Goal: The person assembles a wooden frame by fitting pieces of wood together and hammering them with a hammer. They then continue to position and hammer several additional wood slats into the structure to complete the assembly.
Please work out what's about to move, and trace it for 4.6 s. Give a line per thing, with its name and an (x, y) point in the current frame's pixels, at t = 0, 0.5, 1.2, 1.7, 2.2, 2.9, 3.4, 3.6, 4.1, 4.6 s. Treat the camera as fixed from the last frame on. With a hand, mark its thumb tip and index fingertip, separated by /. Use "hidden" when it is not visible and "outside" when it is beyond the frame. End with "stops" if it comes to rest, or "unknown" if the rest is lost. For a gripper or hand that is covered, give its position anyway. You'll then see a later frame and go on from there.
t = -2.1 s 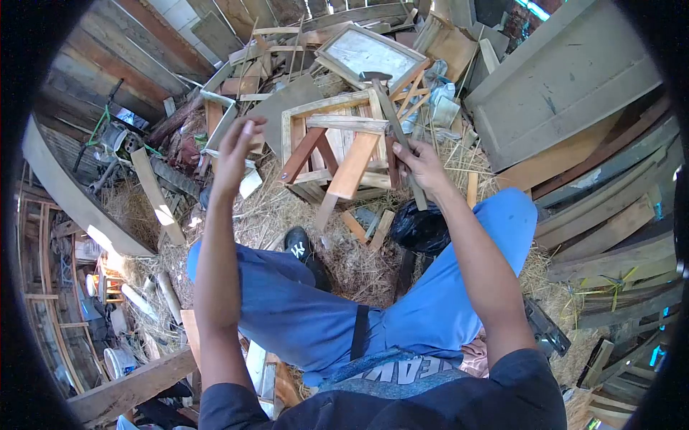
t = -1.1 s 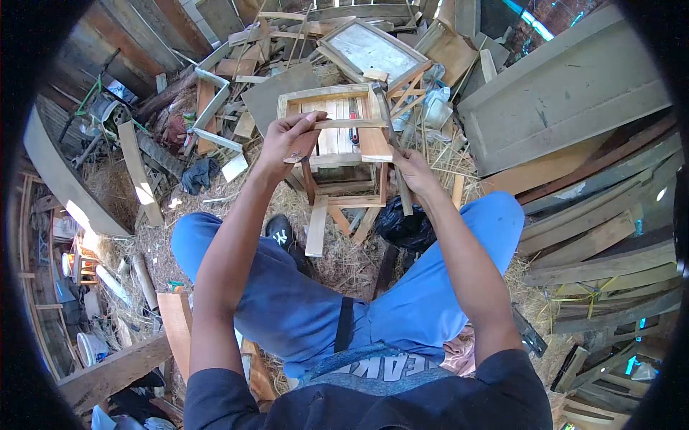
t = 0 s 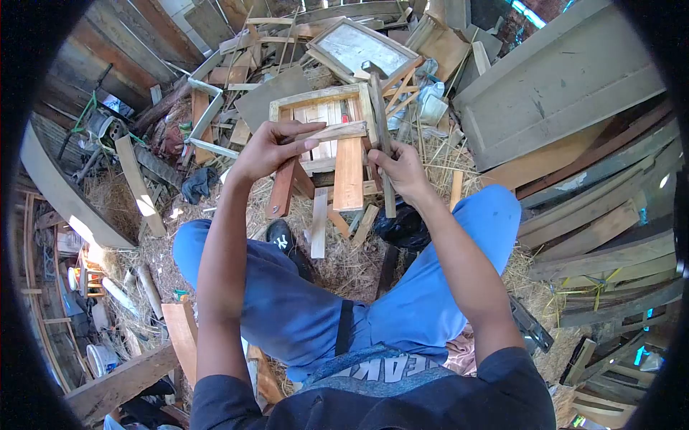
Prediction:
wooden frame with legs: (329, 170) (326, 154) (336, 156) (335, 156) (334, 156) (334, 154) (334, 157) (333, 156) (335, 142) (360, 133)
hammer: (381, 129) (377, 109) (395, 114) (434, 99) (470, 83) (422, 118) (470, 96) (418, 146) (445, 131) (421, 119)
left hand: (313, 142)/(318, 130) (312, 130)/(318, 110) (320, 135)/(332, 114) (322, 134)/(333, 115) (323, 133)/(333, 114) (325, 129)/(335, 113) (324, 133)/(333, 116) (324, 136)/(330, 116) (309, 114)/(310, 101) (319, 113)/(326, 107)
right hand: (366, 153)/(365, 150) (359, 137)/(361, 129) (380, 134)/(382, 126) (453, 158)/(451, 114) (467, 150)/(472, 99) (447, 162)/(430, 125) (470, 148)/(485, 100) (444, 176)/(433, 137) (438, 137)/(435, 144) (416, 127)/(410, 132)

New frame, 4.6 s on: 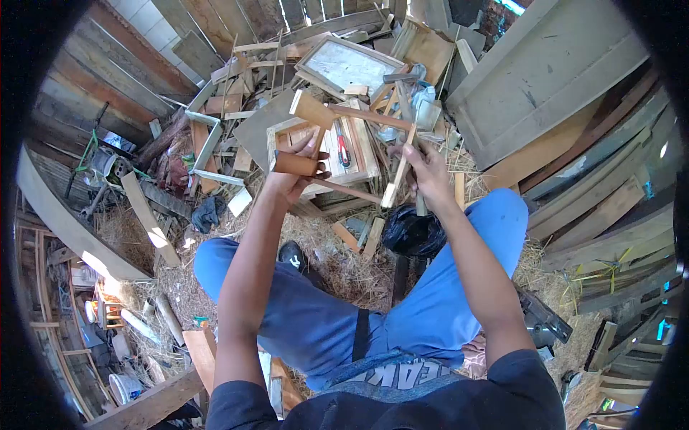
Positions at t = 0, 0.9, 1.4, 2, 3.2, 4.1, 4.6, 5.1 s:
wooden frame with legs: (353, 153) (355, 168) (359, 169) (361, 168) (348, 177) (319, 182) (318, 180) (311, 183)
hammer: (410, 131) (397, 129) (405, 126) (409, 120) (394, 138) (354, 158) (363, 153) (386, 154)
left hand: (312, 139)/(318, 131) (323, 149)/(327, 150) (322, 148)/(323, 150) (320, 153)/(323, 152) (316, 164)/(311, 125) (302, 160)/(304, 132) (305, 156)/(310, 131) (307, 153)/(313, 130)
right hand: (405, 140)/(401, 145) (405, 151)/(399, 149) (413, 147)/(406, 143) (415, 149)/(408, 138) (394, 160)/(387, 157) (347, 173)/(347, 155) (359, 169)/(359, 150) (381, 169)/(382, 149)

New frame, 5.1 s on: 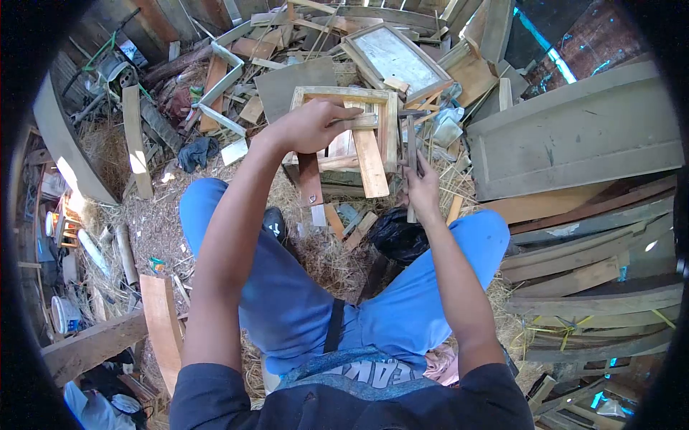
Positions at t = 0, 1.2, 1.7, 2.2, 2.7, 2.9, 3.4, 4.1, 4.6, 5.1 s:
hammer: (412, 156) (419, 151) (418, 150) (422, 142) (437, 119) (424, 138) (420, 163) (437, 123) (389, 160) (412, 150)
left hand: (348, 126)/(362, 106) (347, 126)/(350, 113) (345, 127)/(348, 113) (344, 128)/(350, 113) (346, 133)/(349, 118) (344, 131)/(348, 116) (344, 134)/(347, 118) (348, 134)/(348, 118) (349, 135)/(347, 122) (350, 131)/(346, 117)
right hand: (403, 168)/(409, 149) (442, 185)/(433, 148) (445, 184)/(433, 149) (445, 178)/(432, 139) (456, 171)/(449, 126) (448, 181)/(449, 138) (442, 195)/(429, 159) (446, 174)/(452, 134) (416, 189)/(405, 155) (422, 185)/(425, 149)

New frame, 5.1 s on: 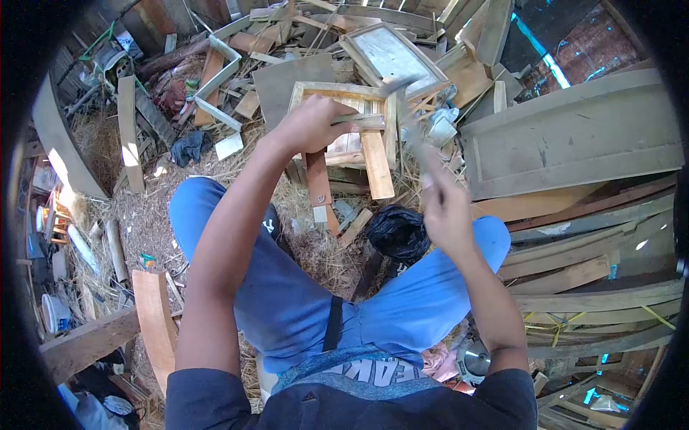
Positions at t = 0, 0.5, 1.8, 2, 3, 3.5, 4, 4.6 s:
wooden frame with legs: (347, 158) (347, 158) (347, 157) (347, 157) (347, 151) (345, 101) (332, 99) (341, 109)
hammer: (418, 145) (436, 129) (450, 127) (450, 137) (395, 149) (395, 146) (392, 139) (392, 139)
left hand: (355, 125)/(351, 111) (355, 129)/(352, 114) (352, 126)/(349, 111) (354, 127)/(352, 113) (358, 118)/(354, 98) (298, 60)/(309, 76) (292, 81)/(294, 88) (297, 95)/(304, 103)
right hand: (426, 180)/(429, 145) (436, 172)/(442, 135) (459, 186)/(462, 145) (453, 185)/(451, 143) (399, 166)/(403, 148) (404, 154)/(405, 142) (409, 124)/(411, 112) (417, 139)/(418, 128)

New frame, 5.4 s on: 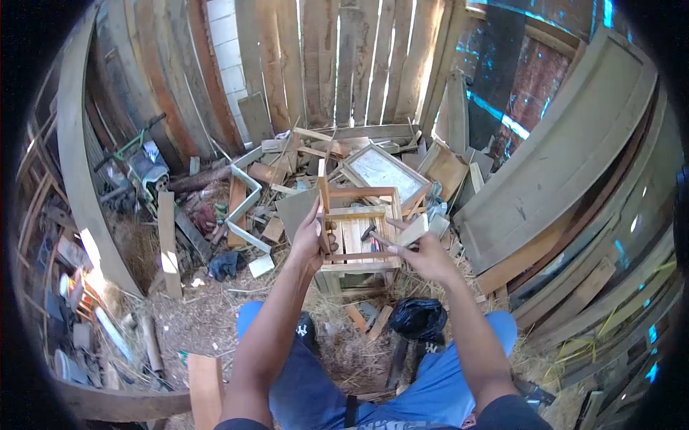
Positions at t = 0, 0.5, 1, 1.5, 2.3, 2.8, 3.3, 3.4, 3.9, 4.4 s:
wooden frame with legs: (364, 220) (366, 228) (384, 233) (392, 235) (391, 239) (395, 243) (392, 244) (393, 243) (392, 243) (390, 229)
left hand: (322, 204)/(321, 192) (324, 208)/(323, 200) (351, 203)/(347, 187) (366, 208)/(363, 186) (366, 214)/(365, 190) (372, 219)/(370, 192) (369, 220)/(368, 193) (370, 220)/(369, 193) (371, 218)/(369, 193) (347, 198)/(352, 189)
right hand: (392, 248)/(391, 220) (394, 256)/(391, 228) (425, 229)/(428, 210) (425, 228)/(424, 219) (435, 229)/(433, 219) (435, 229)/(438, 222) (426, 231)/(433, 219) (427, 230)/(433, 219) (433, 230)/(434, 223) (433, 227)/(435, 227)

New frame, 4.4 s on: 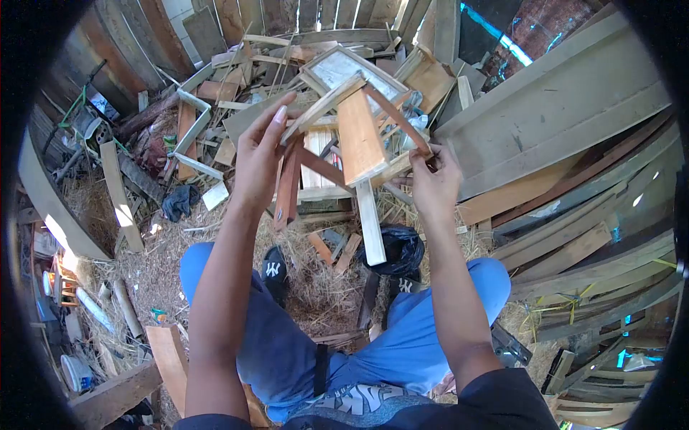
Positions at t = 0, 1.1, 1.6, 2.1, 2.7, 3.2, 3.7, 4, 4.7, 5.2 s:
wooden frame with legs: (350, 150) (343, 156) (345, 156) (302, 167) (289, 169) (289, 164) (281, 156) (277, 146) (280, 145) (274, 155)
short light wooden slat: (348, 253) (348, 253) (348, 253) (348, 253) (347, 255) (345, 245) (382, 221) (382, 206) (344, 244) (340, 252)
left hand: (281, 108)/(292, 94) (280, 104)/(298, 119) (281, 106)/(297, 121) (241, 129)/(268, 133) (226, 129)/(252, 133) (227, 130)/(243, 133) (207, 131)/(223, 139) (203, 132)/(218, 130) (192, 133)/(211, 120) (191, 131)/(215, 131)
right hand: (414, 148)/(417, 148) (389, 177)/(393, 160) (400, 182)/(402, 161) (372, 220)/(367, 215) (355, 243)/(357, 232) (358, 229)/(358, 227) (398, 192)/(388, 192) (438, 175)/(427, 171) (334, 253)/(324, 242) (325, 266)/(316, 251)

